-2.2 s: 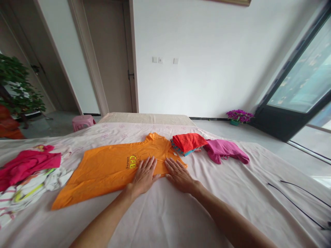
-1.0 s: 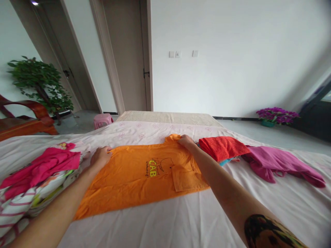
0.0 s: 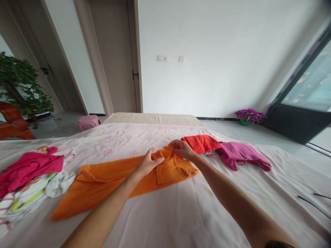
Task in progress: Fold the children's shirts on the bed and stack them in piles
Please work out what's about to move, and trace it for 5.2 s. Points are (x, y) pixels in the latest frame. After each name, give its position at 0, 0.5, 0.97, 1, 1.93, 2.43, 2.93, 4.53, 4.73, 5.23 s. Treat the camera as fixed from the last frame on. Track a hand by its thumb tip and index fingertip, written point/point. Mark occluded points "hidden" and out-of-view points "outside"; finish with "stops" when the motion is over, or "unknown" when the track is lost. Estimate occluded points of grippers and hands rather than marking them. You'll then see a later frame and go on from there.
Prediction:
orange child's T-shirt: (127, 176) (127, 179) (127, 179) (127, 179) (134, 175) (133, 177) (136, 177) (147, 174) (145, 175) (138, 182)
left hand: (160, 159)/(154, 149) (156, 165)/(159, 160) (168, 177)/(166, 162) (168, 179)/(165, 164) (79, 187)/(79, 188) (78, 186)/(71, 188) (87, 173)/(88, 172) (125, 173)/(127, 172) (115, 170)/(118, 170) (124, 162)/(122, 154)
right hand: (173, 151)/(169, 147) (170, 149)/(167, 145) (161, 155)/(158, 150) (161, 157)/(158, 151) (151, 169)/(150, 158) (147, 177)/(149, 164) (149, 176)/(149, 165) (151, 176)/(152, 163) (150, 176)/(151, 162) (150, 162)/(141, 162)

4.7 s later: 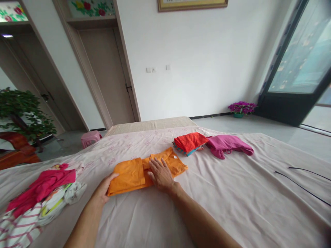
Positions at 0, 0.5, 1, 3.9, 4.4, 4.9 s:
orange child's T-shirt: (144, 174) (138, 178) (149, 171) hidden (226, 142) (226, 142)
left hand: (119, 173)/(122, 173) (125, 164)/(123, 159) (139, 162)/(140, 156) (147, 172)/(146, 169) (144, 172)/(148, 170) (142, 172)/(146, 169)
right hand: (148, 173)/(148, 162) (146, 161)/(139, 163) (154, 161)/(152, 160) unknown

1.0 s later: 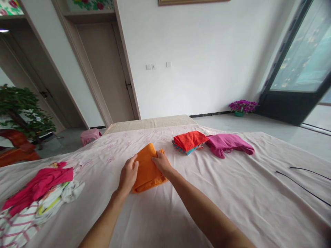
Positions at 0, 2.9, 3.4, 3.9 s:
orange child's T-shirt: (147, 170) hidden (226, 141) (226, 141)
left hand: (137, 161)/(138, 155) (145, 170)/(145, 168) (142, 171)/(146, 169) (140, 171)/(145, 168)

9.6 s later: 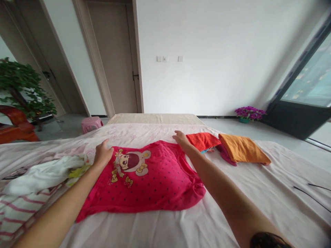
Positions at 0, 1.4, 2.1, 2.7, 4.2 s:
hot pink dotted cartoon T-shirt: (149, 177) (146, 182) (145, 187) (143, 186) (146, 186)
left hand: (114, 148)/(113, 142) (92, 192)/(94, 184) (184, 218)/(181, 209) (181, 186)/(181, 193) (90, 226)/(103, 215)
right hand: (173, 138)/(172, 133) (203, 195)/(198, 190) (206, 194)/(200, 181) (203, 193)/(198, 184) (198, 210)/(191, 210)

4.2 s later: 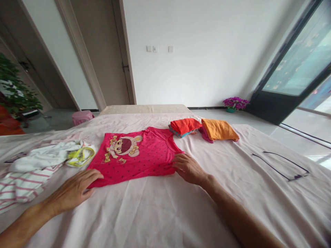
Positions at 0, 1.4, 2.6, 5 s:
hot pink dotted cartoon T-shirt: (137, 157) (137, 146) (140, 146) (136, 150)
left hand: (93, 187)/(104, 180) (153, 142)/(156, 141) (116, 136)/(118, 135) (102, 146)/(98, 151)
right hand: (176, 168)/(171, 169) (169, 145)/(166, 135) (168, 133)/(163, 133) (168, 132)/(164, 133)

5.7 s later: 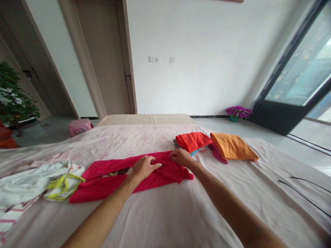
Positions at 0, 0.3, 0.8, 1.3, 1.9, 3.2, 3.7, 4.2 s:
hot pink dotted cartoon T-shirt: (132, 176) (132, 176) (133, 175) (133, 174) (131, 175) (132, 175) (140, 174) (155, 173)
left hand: (159, 164)/(155, 160) (157, 162)/(156, 163) (108, 159)/(110, 157) (97, 157)/(96, 159) (91, 163)/(91, 160) unknown

